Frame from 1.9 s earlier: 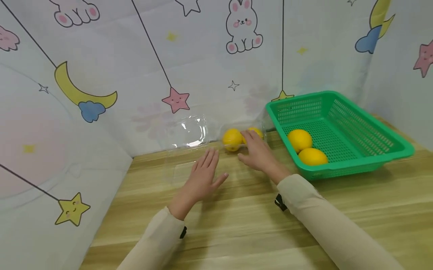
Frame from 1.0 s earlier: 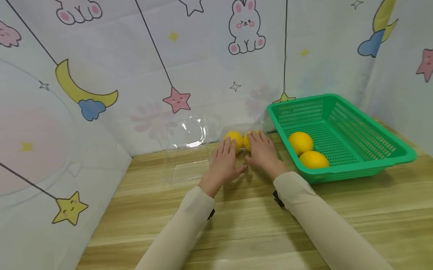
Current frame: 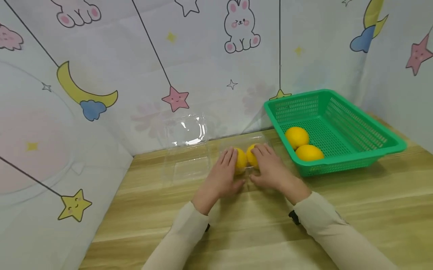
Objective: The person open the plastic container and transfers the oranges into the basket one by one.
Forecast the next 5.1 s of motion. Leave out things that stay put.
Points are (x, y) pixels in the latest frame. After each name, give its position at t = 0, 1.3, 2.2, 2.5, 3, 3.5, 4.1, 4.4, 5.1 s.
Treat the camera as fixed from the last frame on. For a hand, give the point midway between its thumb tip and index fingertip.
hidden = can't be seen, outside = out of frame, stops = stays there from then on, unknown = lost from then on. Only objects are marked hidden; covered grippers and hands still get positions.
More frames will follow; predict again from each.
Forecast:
left hand: (236, 164) (233, 169) (223, 184) (222, 181) (223, 181) (224, 181) (224, 180) (222, 188) (234, 160)
right hand: (247, 163) (243, 170) (238, 178) stops

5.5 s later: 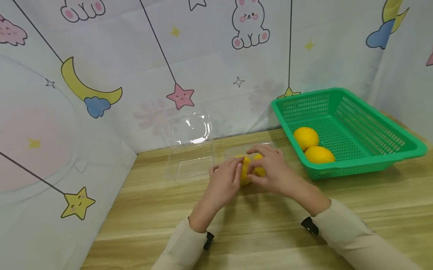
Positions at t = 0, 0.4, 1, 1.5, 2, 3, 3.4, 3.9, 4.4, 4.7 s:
clear plastic clamshell container: (252, 163) (253, 161) (255, 162) (255, 161) (255, 161) (254, 162) (254, 161) (252, 157) (248, 151) (248, 147)
left hand: (240, 161) (251, 165) (261, 172) (262, 171) (264, 167) (264, 167) (263, 167) (260, 162) (254, 154) (247, 146)
right hand: (245, 174) (261, 167) (277, 168) (273, 176) (276, 173) (278, 173) (278, 173) (274, 168) (269, 162) (268, 160)

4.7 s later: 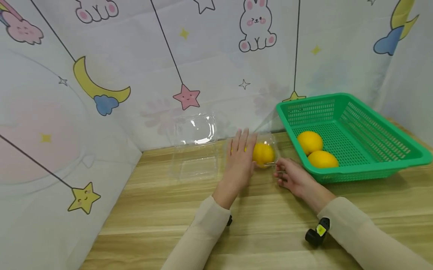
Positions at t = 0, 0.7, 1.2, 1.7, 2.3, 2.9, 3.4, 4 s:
clear plastic clamshell container: (252, 149) (250, 140) stops
left hand: (251, 148) (238, 178) (238, 181) (238, 179) stops
right hand: (271, 163) (272, 163) (249, 161) (234, 148) stops

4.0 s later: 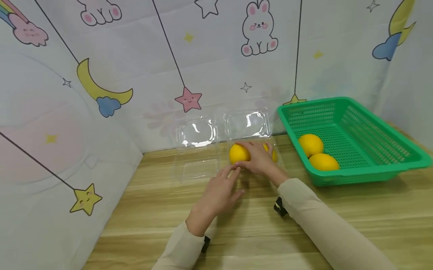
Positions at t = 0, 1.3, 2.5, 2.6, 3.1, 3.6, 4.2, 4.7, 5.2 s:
orange: (240, 154) (284, 133) (350, 153) (350, 153) (348, 155) (346, 157) (348, 160) (349, 160) (353, 161)
right hand: (232, 151) (274, 131) (339, 148) (338, 149) (335, 152) (333, 154) (334, 156) (336, 153) (337, 146)

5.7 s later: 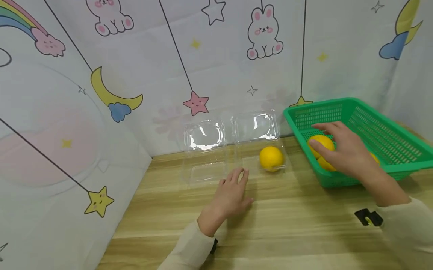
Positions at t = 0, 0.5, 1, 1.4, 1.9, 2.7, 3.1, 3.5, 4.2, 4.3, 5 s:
orange: (271, 158) (270, 158) (269, 156) (269, 156) (268, 156) (266, 156) (267, 155) (266, 155) (262, 143) (264, 141) (299, 131)
right hand: (306, 137) (260, 156) (258, 151) (258, 153) (255, 154) (253, 155) (254, 153) (254, 153) (251, 142) (252, 140) (286, 130)

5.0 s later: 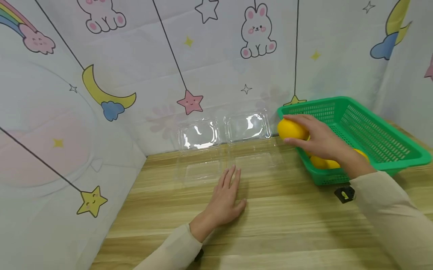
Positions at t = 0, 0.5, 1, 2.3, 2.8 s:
orange: (292, 130) (318, 126) (337, 129) (332, 143) (333, 143)
right hand: (279, 129) (305, 122) (325, 124) (323, 135) (326, 134)

